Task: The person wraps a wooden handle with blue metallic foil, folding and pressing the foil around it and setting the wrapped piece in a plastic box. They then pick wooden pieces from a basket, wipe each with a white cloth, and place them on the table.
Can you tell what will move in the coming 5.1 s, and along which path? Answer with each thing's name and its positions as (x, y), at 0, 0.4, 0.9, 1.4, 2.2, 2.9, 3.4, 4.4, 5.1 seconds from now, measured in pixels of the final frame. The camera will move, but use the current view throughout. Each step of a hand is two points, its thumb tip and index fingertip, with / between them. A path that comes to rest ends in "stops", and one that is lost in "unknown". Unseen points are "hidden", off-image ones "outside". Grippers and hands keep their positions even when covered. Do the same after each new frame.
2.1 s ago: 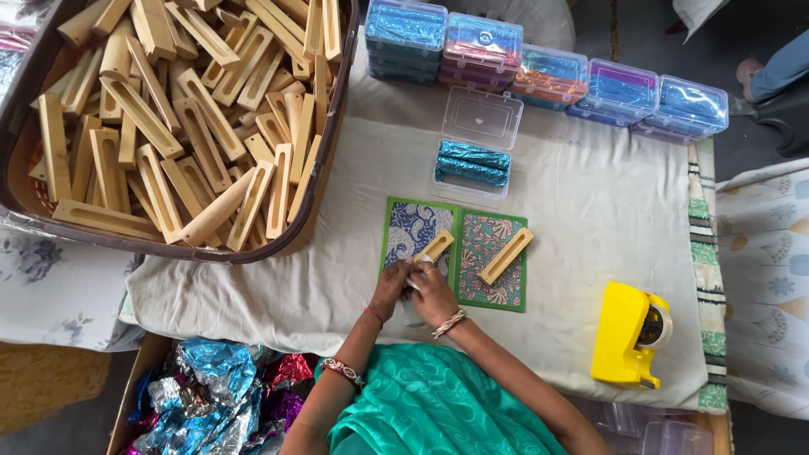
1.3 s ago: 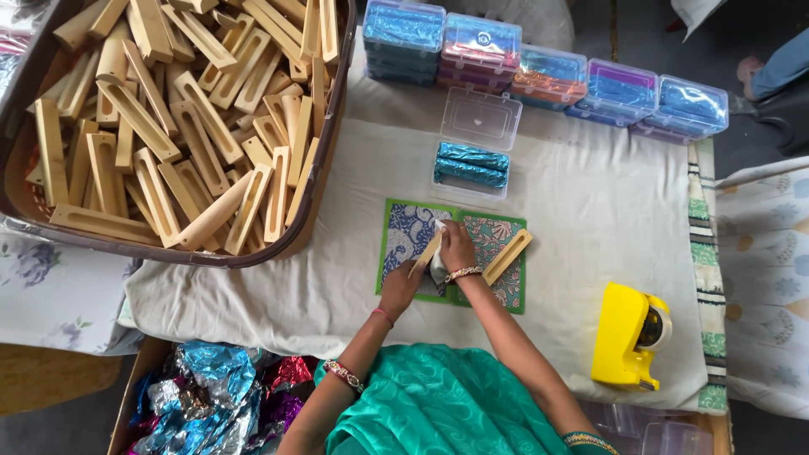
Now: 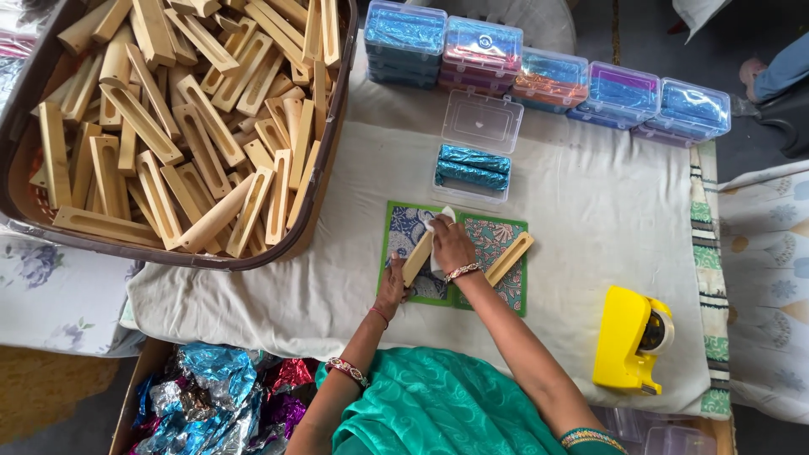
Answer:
slotted wooden handle: (418, 257) (424, 248) (416, 250) (413, 244) (407, 251) (412, 250) (416, 248) (412, 239) (402, 238)
white cloth: (440, 240) (413, 264) (433, 247) (408, 265) (424, 231) (417, 276) (419, 279) (545, 285) (540, 308)
left hand: (394, 252)/(415, 268) (391, 253)/(412, 271) (402, 256)/(411, 274) (394, 255)/(410, 271) (393, 253)/(408, 273) (395, 256)/(410, 275) (405, 255)/(417, 268) (405, 250)/(395, 263) (472, 280)/(468, 265)
right hand: (433, 238)/(429, 226) (410, 285)/(403, 267) (427, 257)/(428, 240) (415, 283)/(407, 266) (420, 252)/(412, 233) (421, 286)/(409, 270) (423, 298)/(412, 284) (558, 274)/(560, 262) (549, 301)/(554, 282)

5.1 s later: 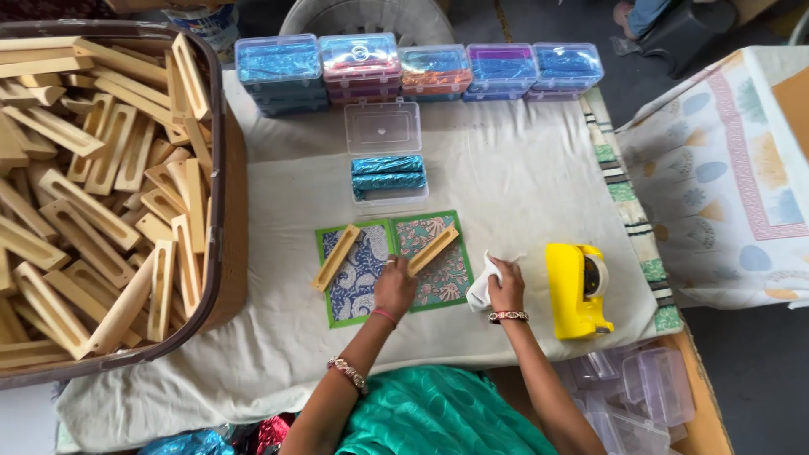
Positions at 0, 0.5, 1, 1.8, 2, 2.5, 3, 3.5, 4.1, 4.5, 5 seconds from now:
slotted wooden handle: (431, 250) (407, 258) (409, 259) (411, 260) (407, 263) (407, 263) (403, 266) (391, 262) stops
white cloth: (484, 283) (407, 253) (403, 269) (393, 270) (429, 246) (438, 247) (380, 278) (425, 250) (404, 258) (379, 271) (409, 265)
left hand: (412, 277)/(405, 264) (385, 289)/(380, 274) (387, 290)/(381, 273) (385, 291)/(381, 276) (387, 293)/(381, 275) (385, 281)/(385, 272) (383, 288)/(382, 279) (382, 288)/(371, 263) (381, 289)/(378, 271) (381, 290)/(375, 273) (372, 275)/(376, 279)
right hand: (491, 274)/(490, 255) (406, 269)/(400, 266) (396, 280)/(394, 275) (395, 288)/(384, 280) (428, 254)/(418, 243) (439, 230)/(443, 224) (387, 292)/(376, 275) (436, 247)/(431, 227) (407, 262)/(396, 245) (386, 277)/(376, 266) (417, 253)/(417, 233)

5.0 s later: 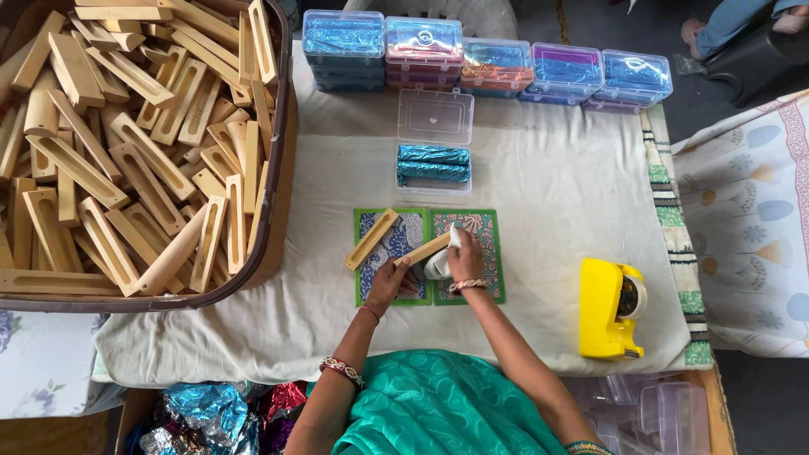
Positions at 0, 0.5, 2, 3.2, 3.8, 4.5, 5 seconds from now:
white cloth: (444, 257) (423, 266) (432, 280) (439, 247) (425, 271) (420, 279) (437, 281)
left hand: (408, 261)/(411, 265) (405, 256)/(410, 275) (412, 272)/(406, 255) (407, 275)/(400, 262) (413, 279)/(408, 253) stops
right hand: (454, 246)/(457, 226) (427, 276)/(420, 251) (430, 253)/(430, 239) (439, 236)/(437, 225) (435, 277)/(427, 259) (432, 284)/(422, 266) (440, 271)/(433, 257)

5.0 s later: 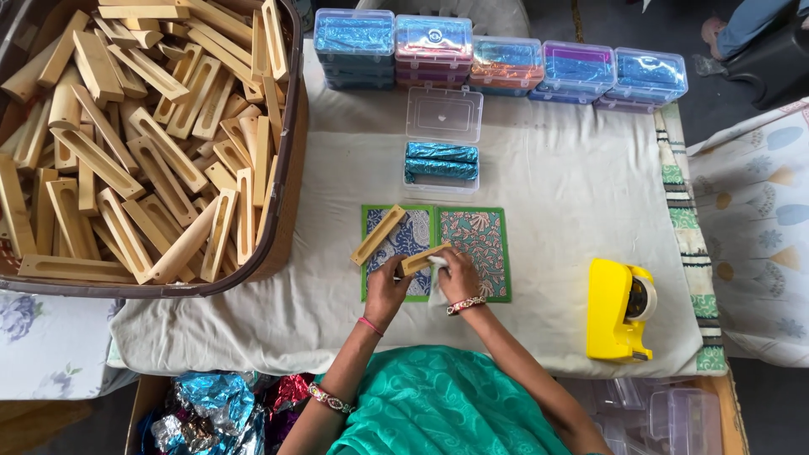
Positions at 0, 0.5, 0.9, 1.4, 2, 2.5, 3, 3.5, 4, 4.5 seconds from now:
white cloth: (437, 278) (411, 270) (441, 262) (435, 269) (436, 285) (441, 266) (449, 270) (418, 286) (445, 266) (410, 288)
left hand: (414, 276)/(406, 256) (403, 273)/(405, 257) (411, 276)/(400, 262) (411, 276)/(401, 260) (408, 276)/(402, 254) (407, 279)/(400, 253) (413, 272)/(421, 284) (404, 266)/(413, 281) (403, 265)/(416, 263) (392, 261)/(412, 261)
right hand: (441, 269)/(433, 255) (422, 278)/(413, 257) (445, 260)/(441, 240) (447, 266)/(446, 243) (444, 278)/(433, 257) (449, 270)/(439, 248) (451, 261)/(453, 247) (429, 304)/(418, 280) (452, 258)/(442, 243) (422, 293)/(415, 274)

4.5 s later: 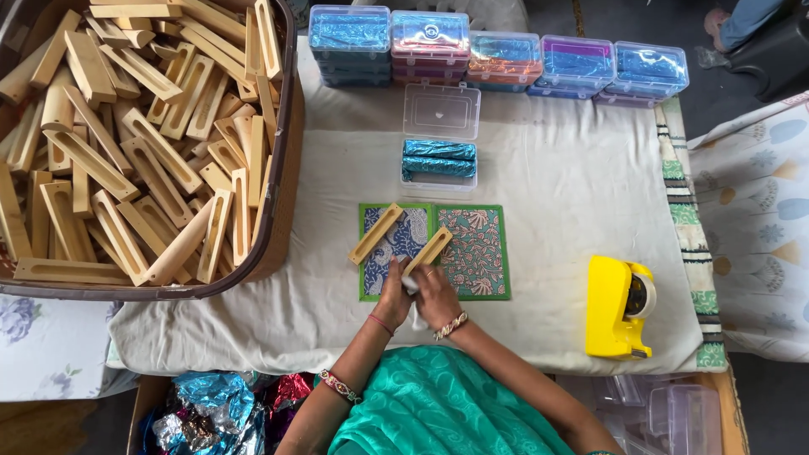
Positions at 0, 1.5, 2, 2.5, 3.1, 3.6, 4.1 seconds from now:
slotted wooden handle: (427, 254) (434, 251) (451, 242) (433, 254) (409, 271) (425, 246) (417, 246)
white cloth: (411, 286) (446, 266) (480, 259) (438, 274) (414, 290) (509, 281) (538, 277)
left hand: (393, 259)/(413, 258) (424, 264)/(417, 238) (433, 251)/(421, 216) (425, 263)/(425, 221) (402, 283)/(398, 255) (395, 252)/(397, 250) (370, 280)/(391, 254)
right hand: (423, 291)/(416, 272) (452, 254)/(451, 234) (489, 246)/(491, 232) (445, 274)/(431, 251) (415, 275)/(407, 258) (505, 257)/(511, 253) (531, 249)/(550, 238)

